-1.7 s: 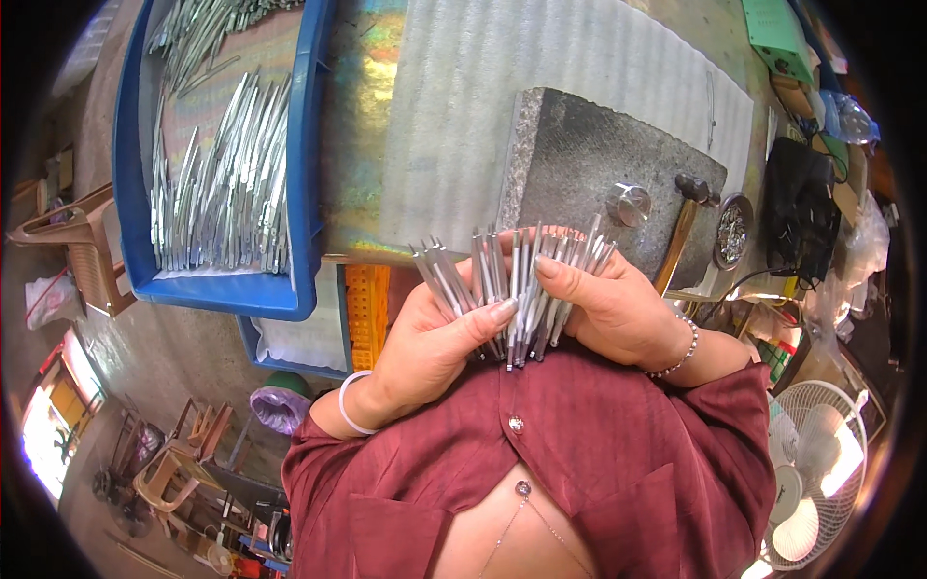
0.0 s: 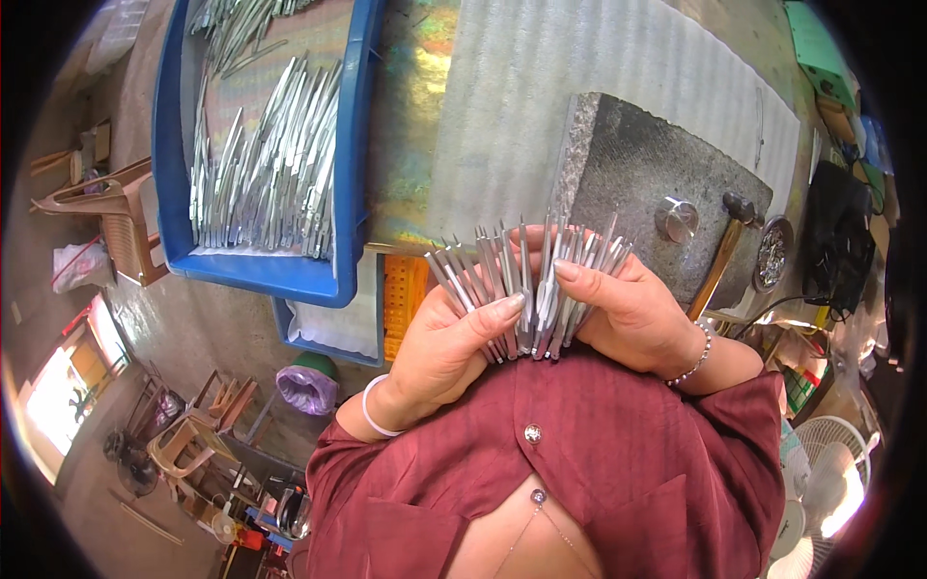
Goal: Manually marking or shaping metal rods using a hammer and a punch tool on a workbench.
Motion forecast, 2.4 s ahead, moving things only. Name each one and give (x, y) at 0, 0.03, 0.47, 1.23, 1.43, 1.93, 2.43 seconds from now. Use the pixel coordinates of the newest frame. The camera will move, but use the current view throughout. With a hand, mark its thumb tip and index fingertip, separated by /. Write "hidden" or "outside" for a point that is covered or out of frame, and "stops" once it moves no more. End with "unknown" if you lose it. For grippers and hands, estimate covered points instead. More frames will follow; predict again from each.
bunch of thin metal rods: (530, 289) (529, 289) (525, 289) (526, 298) (525, 299) (535, 312) (530, 311)
left hand: (515, 299)/(534, 254) (513, 297)/(533, 253) (504, 284)/(535, 243) (501, 306)/(542, 258) (489, 313)/(531, 258) (496, 329)/(536, 264) (494, 330)/(524, 261)
right hand: (564, 263)/(527, 236) (563, 264)/(526, 237) (561, 272)/(529, 236) (566, 279)/(531, 242) (567, 278)/(531, 244) (577, 288)/(537, 259) (565, 287)/(527, 261)

